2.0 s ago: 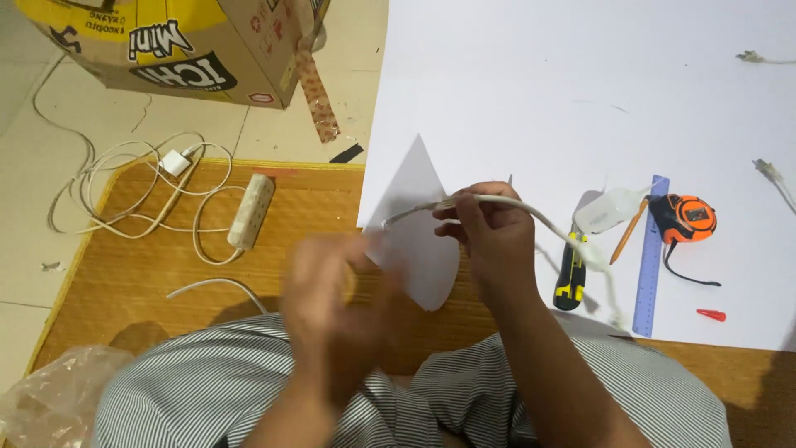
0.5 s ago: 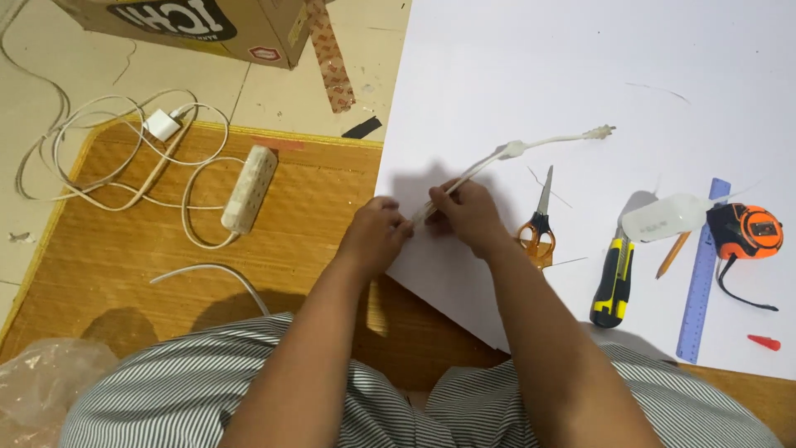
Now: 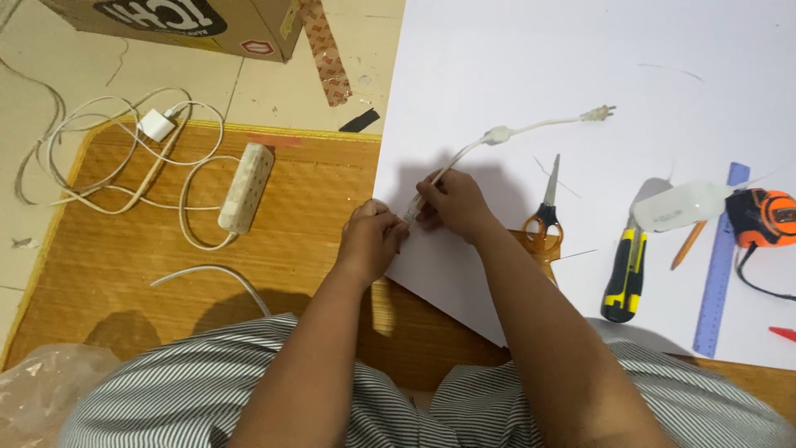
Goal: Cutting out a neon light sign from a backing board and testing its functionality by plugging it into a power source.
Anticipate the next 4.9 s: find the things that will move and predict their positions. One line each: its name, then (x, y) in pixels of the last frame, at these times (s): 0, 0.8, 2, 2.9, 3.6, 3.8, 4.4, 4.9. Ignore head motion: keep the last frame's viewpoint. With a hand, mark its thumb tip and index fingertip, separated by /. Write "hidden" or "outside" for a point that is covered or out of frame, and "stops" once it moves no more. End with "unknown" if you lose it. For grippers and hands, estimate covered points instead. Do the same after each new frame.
neon sign on white backing board: (442, 251) (446, 257) (441, 259) (463, 274) stops
short white power cord with plug: (496, 136) (481, 124) (459, 131) (513, 230) (423, 191) (409, 184) (411, 184) (368, 167)
white power strip: (246, 188) (246, 188) (246, 188) hidden (267, 183) (262, 176) (270, 176) (262, 178)
left hand: (404, 228)/(401, 234) (411, 223)/(410, 231) (412, 227)/(413, 223) (299, 180)/(280, 154) (249, 166)/(262, 163) (257, 172)/(269, 157) (257, 167)/(262, 156) (244, 156)/(229, 133)
right hand: (422, 182)/(423, 192) (418, 192)/(420, 198) (407, 211)/(412, 204) (606, 89)/(598, 91) (327, 173)/(332, 166) (319, 174)/(326, 172) (305, 170)/(323, 158) (325, 168)/(326, 132)

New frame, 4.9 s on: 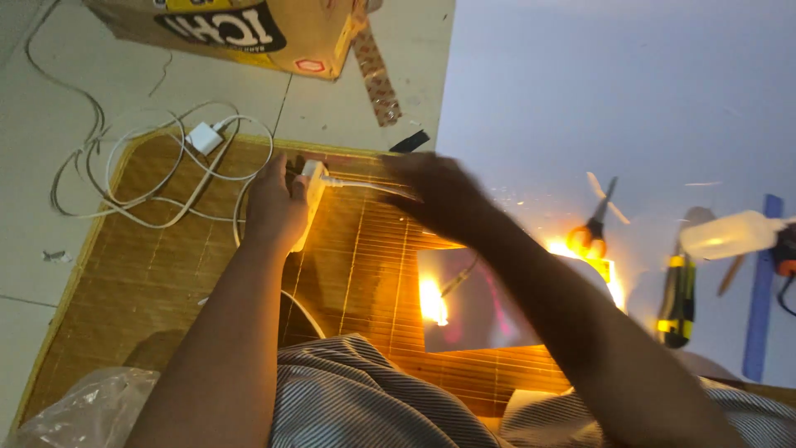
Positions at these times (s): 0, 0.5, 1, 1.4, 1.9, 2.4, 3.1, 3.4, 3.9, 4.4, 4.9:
neon sign on white backing board: (504, 301) (511, 293) (512, 298) (504, 277) (510, 217) (511, 206) (497, 221) (483, 227) (473, 242) (465, 226) (466, 218)
left hand: (298, 178)/(281, 156) (389, 275)/(397, 274) (411, 300)/(413, 307) (405, 285)/(404, 258) (410, 221)/(411, 223) (410, 207)/(412, 207) (427, 176)/(411, 176) (439, 148)/(422, 151) (465, 141)/(455, 137) (384, 220)/(383, 245) (379, 245)/(384, 227)
right hand: (381, 194)/(381, 161) (582, 337)/(563, 257) (577, 337)/(541, 265) (585, 316)/(570, 273) (631, 185)/(611, 186) (658, 175)/(612, 186) (615, 217)/(587, 242) (556, 237)/(545, 252) (517, 231)/(507, 241) (500, 241)/(494, 232) (487, 244)/(492, 242)

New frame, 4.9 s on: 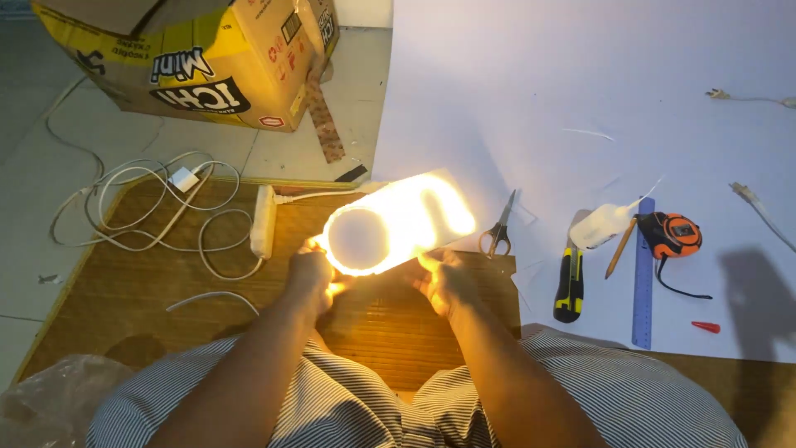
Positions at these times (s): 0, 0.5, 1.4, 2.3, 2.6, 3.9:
left hand: (318, 247)/(327, 234) (331, 249)/(329, 247) (311, 213)/(317, 200) (301, 201)/(307, 216) (292, 203)/(305, 215) (276, 194)/(320, 196)
right hand: (421, 249)/(428, 249) (464, 258)/(470, 261) (477, 244)/(470, 225) (485, 210)/(469, 214) (458, 220)/(459, 212) (479, 221)/(479, 216)

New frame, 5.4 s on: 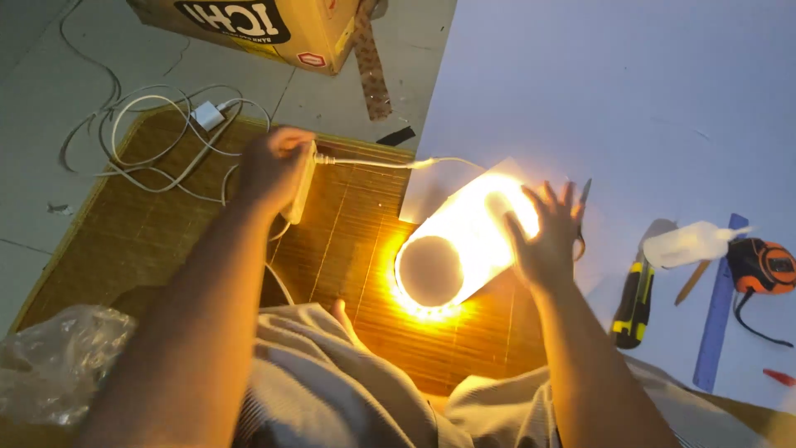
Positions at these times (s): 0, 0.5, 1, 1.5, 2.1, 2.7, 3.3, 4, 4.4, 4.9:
neon sign on white backing board: (466, 243) (456, 218) (456, 218) (461, 236) (522, 252) (537, 273) (533, 331) (526, 376) (544, 375) (539, 327)
short white power cord with plug: (420, 163) (420, 163) (420, 160) (452, 169) (452, 169) (452, 169) (452, 169) (452, 169) (524, 197) (515, 255)
white power strip: (300, 184) (294, 184) (302, 165) (286, 184) (291, 198) stops
left hand: (309, 147)/(310, 140) (283, 156)/(286, 149) (291, 153)/(295, 139) (299, 141)/(285, 131) (450, 233)/(419, 242) (420, 254)/(393, 229) (503, 320)/(452, 229) (446, 325)/(457, 272) (468, 299)/(463, 234) (472, 266)/(453, 277)
right hand: (505, 217)/(521, 190) (352, 199)/(351, 172) (350, 158)/(352, 155) (501, 185)/(500, 164) (596, 232)/(600, 224) (611, 278)/(605, 264) (510, 340)/(519, 308) (508, 321)/(517, 269) (489, 263)/(492, 241) (517, 224)/(508, 220)

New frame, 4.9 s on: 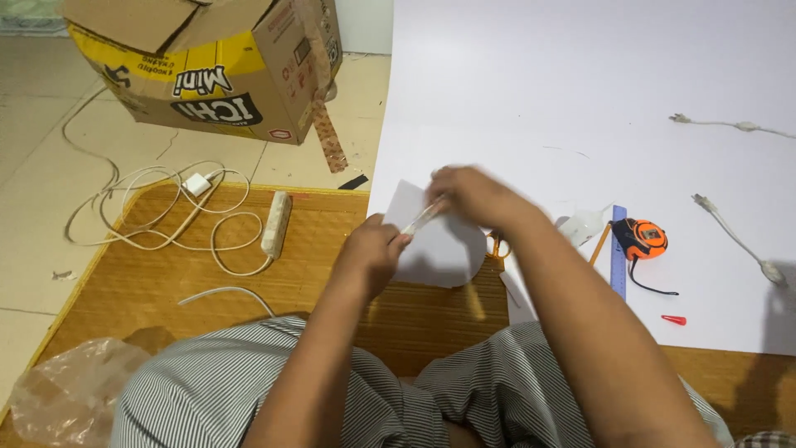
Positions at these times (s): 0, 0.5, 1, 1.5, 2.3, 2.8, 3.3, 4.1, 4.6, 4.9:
neon sign on white backing board: (432, 243) (383, 212) (392, 207) (433, 208) (467, 215) (429, 178) (453, 195) (393, 179) (408, 178) (418, 179)
short white power cord with plug: (427, 215) (521, 162) (535, 163) stops
left hand: (407, 236)/(398, 251) (356, 203)/(359, 203) (357, 194)/(348, 192) (393, 201)/(391, 180) (416, 233)/(399, 199) (416, 235)/(408, 209) (418, 227)/(435, 199) (353, 198)/(346, 197) (362, 196)/(359, 196) (366, 197)/(365, 196)
right hand: (437, 206)/(431, 204) (523, 166)/(524, 165) (483, 242)/(479, 222) (457, 240)/(458, 212) (482, 214)/(504, 216) (429, 261)/(449, 205) (518, 215)/(479, 192) (524, 249)/(535, 236) (509, 268)/(523, 261) (498, 266)/(514, 274)

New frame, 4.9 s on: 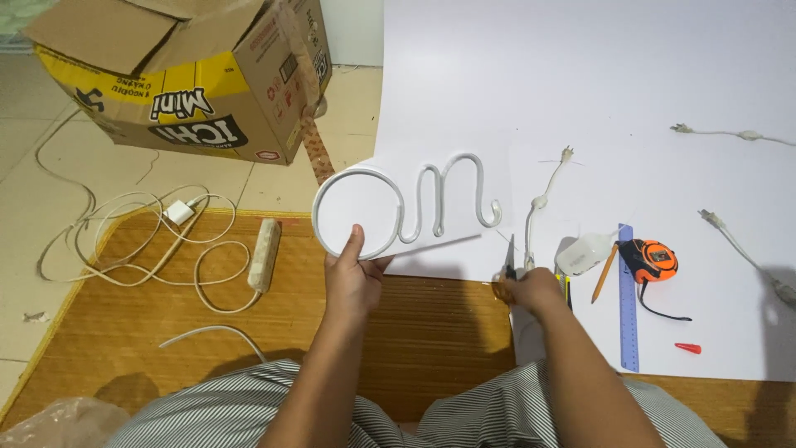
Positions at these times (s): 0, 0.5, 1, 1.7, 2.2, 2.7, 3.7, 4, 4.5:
neon sign on white backing board: (410, 200) (427, 198) (486, 242) (378, 207) (467, 249) (412, 200) (356, 192) (373, 206) (352, 188)
orange-handled scissors: (510, 270) (525, 250) (578, 252) (505, 255) (575, 234) (568, 238) (469, 284) (477, 284) (508, 255)
left hand: (354, 224)/(353, 221) (363, 232)/(379, 229) (366, 238)/(422, 246) (427, 257)/(416, 249) (399, 239)/(345, 193) (397, 242)/(375, 230) (369, 216)/(364, 213) (400, 233)/(385, 219) (358, 241)/(344, 224)
right hand: (499, 287)/(515, 294) (498, 272)/(493, 255) (531, 248)/(539, 255) (465, 268)/(470, 263) (537, 247)/(551, 236) (524, 238)/(532, 237) (448, 292)/(456, 307) (452, 292)/(464, 301) (494, 277)/(490, 248)

